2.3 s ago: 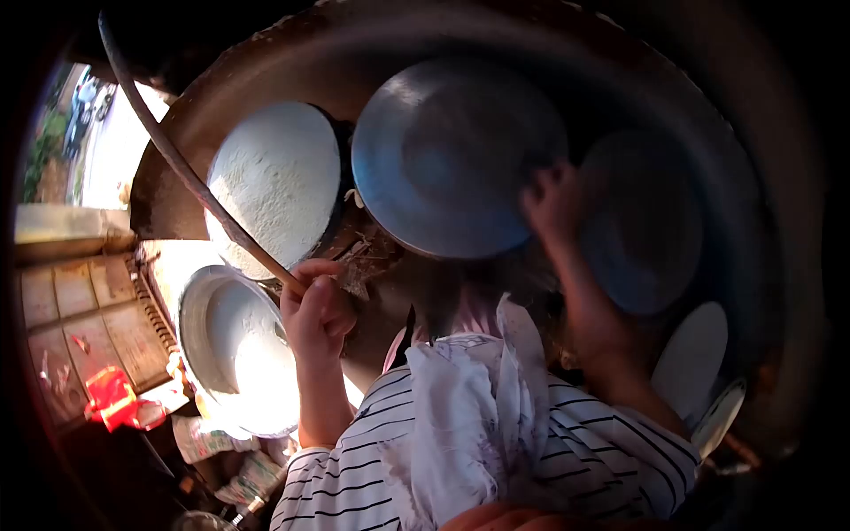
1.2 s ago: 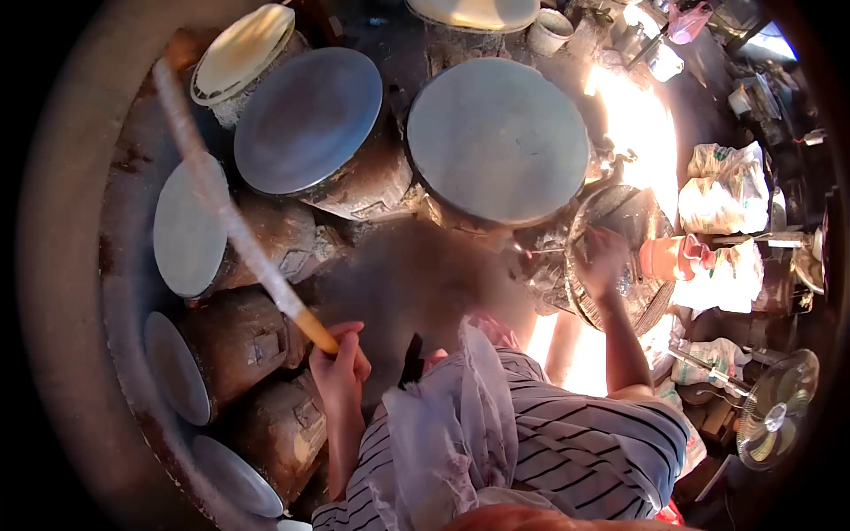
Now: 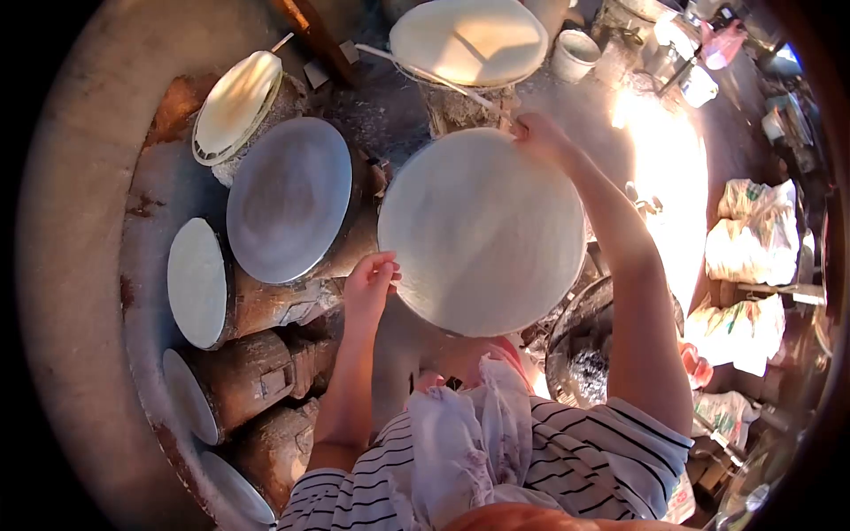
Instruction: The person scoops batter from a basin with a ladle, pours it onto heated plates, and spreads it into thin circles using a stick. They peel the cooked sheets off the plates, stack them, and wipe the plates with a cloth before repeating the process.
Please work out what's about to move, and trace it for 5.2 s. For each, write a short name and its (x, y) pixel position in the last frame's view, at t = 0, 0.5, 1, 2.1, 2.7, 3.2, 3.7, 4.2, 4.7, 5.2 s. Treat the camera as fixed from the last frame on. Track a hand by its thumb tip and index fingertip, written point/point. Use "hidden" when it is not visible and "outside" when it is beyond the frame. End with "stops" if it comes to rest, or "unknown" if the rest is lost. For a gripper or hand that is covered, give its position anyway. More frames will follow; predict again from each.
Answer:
long flat wooden stick: (438, 82) (420, 88) (519, 99) (500, 39) (572, 230) (578, 257) (607, 165) (564, 90) outside (331, 227)
thin round cooked sheet: (481, 232) (485, 230) (484, 227) (475, 181) (491, 236) (495, 236) (493, 236) (496, 207) (473, 23) (447, 40)
left hand: (388, 263)/(393, 256) (407, 174)/(402, 156) (390, 189)/(389, 188) (408, 128)/(407, 129) (488, 247)/(493, 239) (491, 242)/(489, 238) (399, 121)/(390, 99) (447, 114)/(445, 115) (387, 25)/(392, 16) (308, 146)/(311, 131)
right hand: (520, 139)/(527, 135) (516, 136)/(521, 130) (545, 143)/(555, 137) (524, 85)/(530, 82) (558, 327)/(575, 311) (557, 356)/(573, 342) (591, 245)/(605, 256) (587, 181)/(604, 185) (553, 33)/(555, 30) (527, 62)/(523, 56)

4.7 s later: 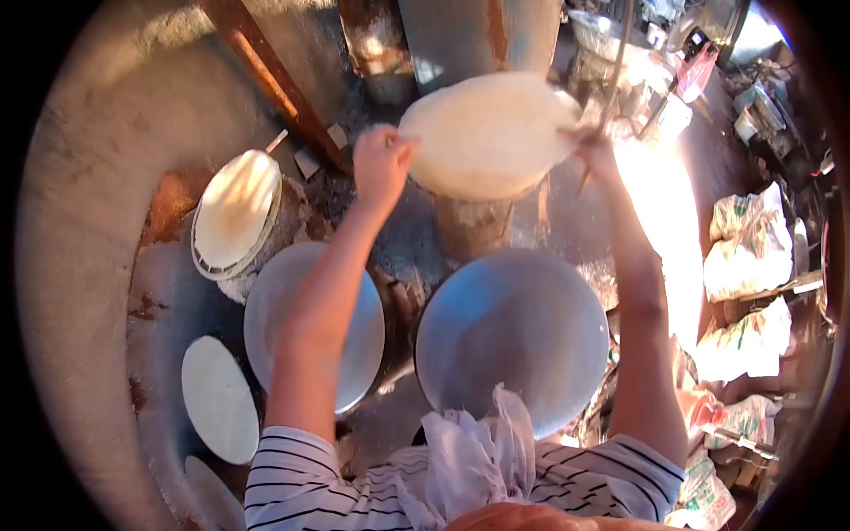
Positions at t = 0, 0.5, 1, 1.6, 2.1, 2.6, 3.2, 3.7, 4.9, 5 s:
long flat wooden stick: (616, 69) (401, 406) outside outside outside outside outside hidden outside hidden
thin round cooked sheet: (489, 133) (456, 145) hidden hidden hidden hidden hidden hidden hidden hidden
left hand: (409, 152)/(415, 142) (336, 291)/(338, 274) outside outside outside outside outside unknown
right hand: (572, 143)/(575, 139) (539, 166)/(534, 158) (315, 521)/(301, 516) outside outside outside outside unknown

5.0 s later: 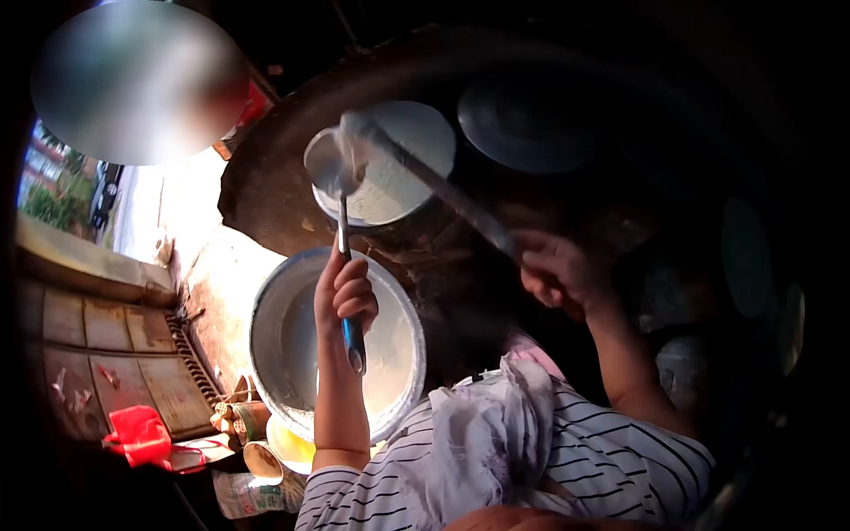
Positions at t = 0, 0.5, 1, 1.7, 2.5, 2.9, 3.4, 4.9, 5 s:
long flat wooden stick: (445, 190) (623, 174) (600, 107) (598, 101) (562, 94) (559, 94) (546, 94) (575, 117) (574, 100)
metal ladle: (344, 236) (590, 100) (571, 91) (528, 86) (474, 100) (498, 97) (526, 92) (526, 116) (528, 106)
left hand: (344, 241)/(340, 271) (584, 97)/(579, 107) (573, 92)/(575, 91) (523, 100)/(528, 84) (467, 106)/(470, 105) (494, 110)/(499, 99) (520, 96)/(535, 106) (536, 142)/(535, 126) (539, 125)/(553, 148)
right hand: (526, 254)/(501, 237) (619, 218)/(620, 207) (591, 156)/(598, 142) (592, 148)/(594, 132) (573, 134)/(569, 122) (601, 121)/(591, 109) (589, 112)/(581, 107) (615, 117)/(601, 111) (611, 117)/(599, 108)

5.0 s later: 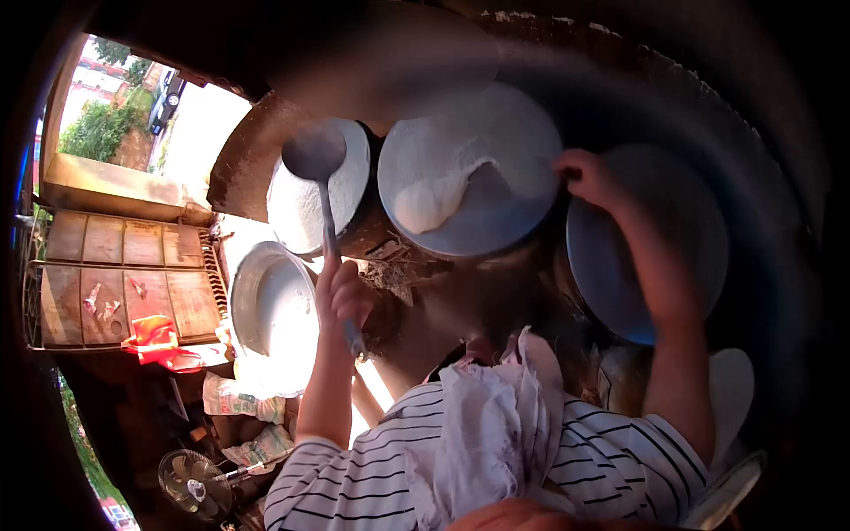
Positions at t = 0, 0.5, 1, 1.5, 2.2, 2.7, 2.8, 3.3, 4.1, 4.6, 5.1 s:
long flat wooden stick: (511, 157) (375, 231) (432, 261) (489, 234) (527, 246) (493, 273) (470, 261) (483, 267) (699, 350) (705, 293) (711, 289)
metal ladle: (328, 226) (250, 273) (214, 285) (274, 273) (429, 225) (423, 246) (430, 266) (336, 231) (703, 298) (687, 230) (653, 165)
left hand: (332, 252)/(332, 286) (258, 303)/(248, 259) (231, 327)/(220, 285) (290, 319)/(279, 272) (428, 227)/(430, 225) (435, 236)/(423, 253) (442, 260)/(430, 278) (333, 210)/(319, 244) (707, 290)/(694, 301) (685, 248)/(693, 223) (619, 198)/(641, 173)
right hand: (567, 191)/(550, 174) (378, 253)/(387, 245) (422, 277)/(432, 268) (481, 285)/(493, 269) (541, 300)/(544, 279) (490, 327)/(497, 310) (471, 314)/(480, 296) (489, 327)/(496, 305) (640, 379)/(665, 376) (649, 340)/(665, 326) (659, 342)/(677, 326)

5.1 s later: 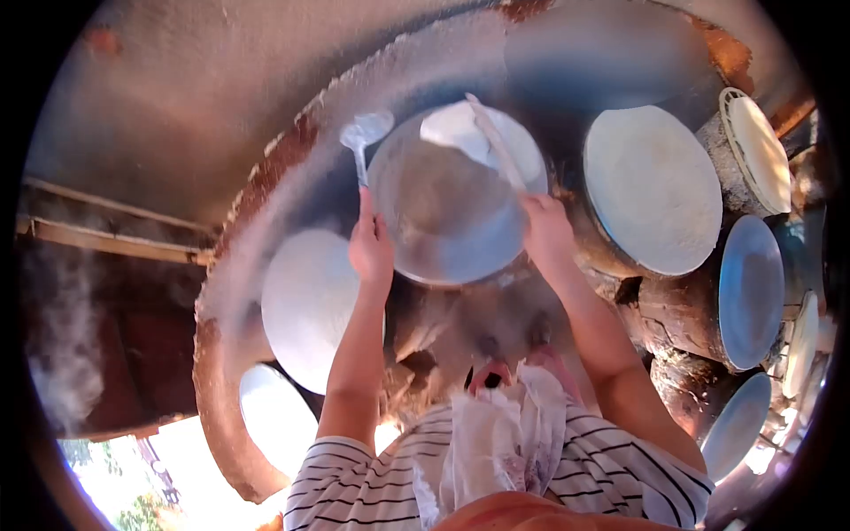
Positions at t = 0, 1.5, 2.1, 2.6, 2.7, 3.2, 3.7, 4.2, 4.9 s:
long flat wooden stick: (499, 149) (420, 161) (443, 174) (506, 198) (499, 144) (392, 286) (492, 278) (534, 245) (570, 194)
metal ladle: (363, 175) (338, 259) (341, 269) (368, 225) (377, 205) (295, 381) (271, 448) (296, 382) (466, 247)
left hand: (378, 217)/(363, 190) (391, 276)/(352, 270) (394, 293)/(353, 288) (391, 257)/(380, 222) (399, 245)/(392, 210) (336, 407)/(291, 371) (314, 470)/(273, 442) (350, 415)/(304, 383) (486, 260)/(458, 220)
right hand: (530, 221)/(522, 198) (483, 144)/(469, 147) (507, 147)/(484, 153) (574, 159)/(554, 160) (563, 151)/(545, 143) (422, 314)/(418, 300) (488, 301)/(491, 288) (563, 282)/(556, 268) (593, 239)/(585, 219)

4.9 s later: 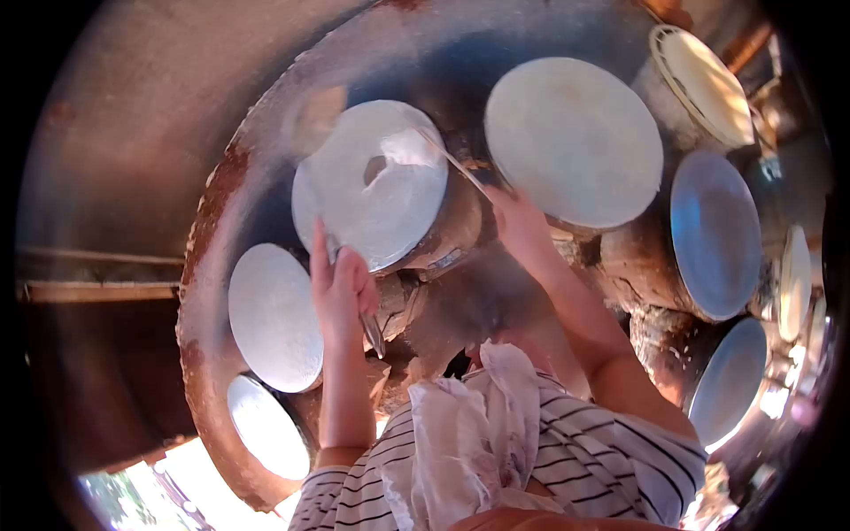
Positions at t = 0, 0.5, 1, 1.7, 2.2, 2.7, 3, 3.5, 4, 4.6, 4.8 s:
long flat wooden stick: (458, 165) (407, 175) (415, 235) (421, 285) (592, 121) (614, 48) (622, 43) (659, 54) (766, 152) hidden hidden
metal ladle: (329, 236) (320, 222) (363, 248) (310, 527) hidden hidden hidden hidden hidden hidden hidden
thin round cooked sheet: (574, 142) (574, 142) (574, 142) (574, 142) (574, 142) (577, 144) (583, 142) (615, 115) (694, 152) hidden (804, 288)
left hand: (347, 244)/(323, 214) (315, 213)/(316, 237) (371, 239)/(377, 249) outside (338, 463)/(334, 458) (500, 94)/(491, 83) (500, 83)/(495, 81) (584, 60)/(580, 59) (689, 157)/(679, 149) (822, 272)/(825, 273) (802, 255)/(803, 256)
right hand: (493, 205)/(482, 187) (465, 200)/(453, 187) (448, 263)/(441, 251) (462, 310)/(458, 288) (615, 211)/(620, 204) (648, 109)/(654, 108) (652, 103)/(659, 105) (669, 103)/(674, 103) (747, 155)/(751, 152) unknown

